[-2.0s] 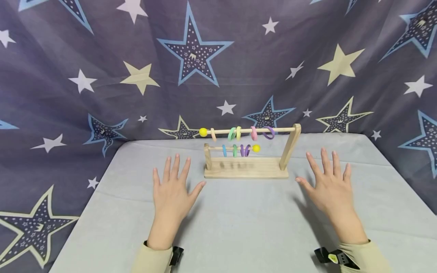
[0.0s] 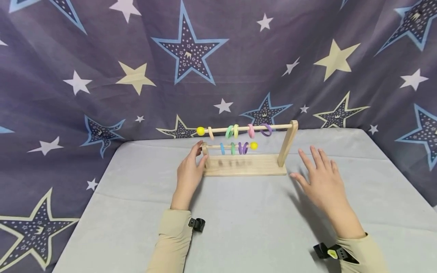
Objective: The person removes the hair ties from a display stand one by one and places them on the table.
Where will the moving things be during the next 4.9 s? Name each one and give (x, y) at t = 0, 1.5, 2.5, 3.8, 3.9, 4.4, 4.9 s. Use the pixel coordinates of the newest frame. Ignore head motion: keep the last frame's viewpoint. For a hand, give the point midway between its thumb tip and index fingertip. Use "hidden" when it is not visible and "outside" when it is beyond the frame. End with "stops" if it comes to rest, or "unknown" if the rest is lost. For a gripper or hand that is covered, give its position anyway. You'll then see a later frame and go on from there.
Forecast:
purple hair tie: (245, 148) (245, 148) (244, 148) (255, 146) (256, 146) (259, 148) (259, 152)
right hand: (291, 161) (246, 156) (239, 154) (250, 152) (251, 152) (255, 154) (256, 157)

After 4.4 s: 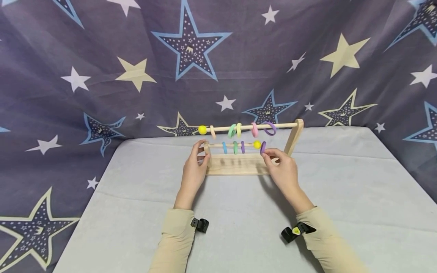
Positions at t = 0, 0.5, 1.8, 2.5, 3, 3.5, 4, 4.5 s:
purple hair tie: (263, 147) (263, 151) (232, 173) (217, 179) (217, 182) (215, 185) stops
right hand: (258, 153) (259, 157) (231, 177) (218, 183) (217, 185) (216, 184) (225, 173) (239, 159)

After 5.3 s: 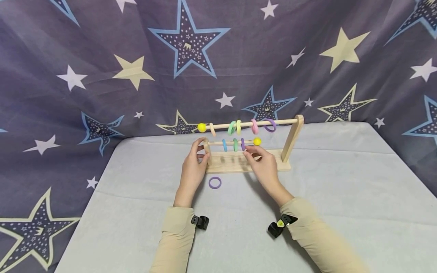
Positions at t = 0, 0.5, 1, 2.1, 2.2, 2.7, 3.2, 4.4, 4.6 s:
purple hair tie: (243, 144) (243, 144) (247, 144) (256, 142) (257, 141) (261, 142) (261, 149) (243, 159) (238, 162)
right hand: (240, 150) (237, 151) (241, 150) (252, 147) (253, 147) (257, 149) (255, 155) (241, 164) (237, 166)

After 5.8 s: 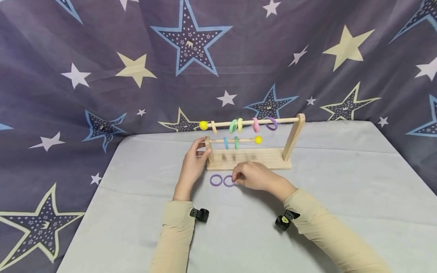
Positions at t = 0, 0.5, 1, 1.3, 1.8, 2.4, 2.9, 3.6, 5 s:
green hair tie: (237, 143) (237, 143) (237, 143) (237, 143) (237, 143) (236, 143) (237, 142) (246, 141) (261, 140)
right hand: (231, 181) (233, 172) (234, 155) (237, 153) (234, 149) (232, 149) (232, 148) (243, 147) (256, 146)

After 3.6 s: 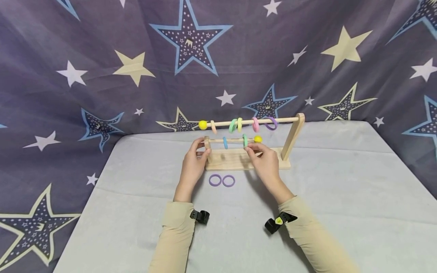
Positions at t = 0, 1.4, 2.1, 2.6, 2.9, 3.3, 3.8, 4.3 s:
green hair tie: (245, 141) (261, 140) (261, 147) (255, 156) (252, 162) (248, 168) (243, 177) (241, 180)
right hand: (242, 146) (255, 146) (255, 154) (252, 162) (250, 167) (247, 172) (244, 180) (242, 182)

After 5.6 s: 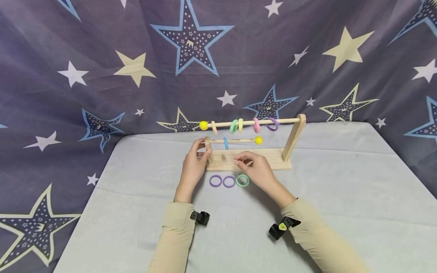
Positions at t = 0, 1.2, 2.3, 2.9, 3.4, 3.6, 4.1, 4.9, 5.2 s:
blue hair tie: (226, 143) (225, 143) (224, 143) (230, 144) (236, 143) (238, 142) (244, 141) (255, 140) (257, 141)
right hand: (230, 160) (222, 149) (220, 150) (226, 150) (232, 149) (234, 149) (240, 147) (251, 147) (253, 147)

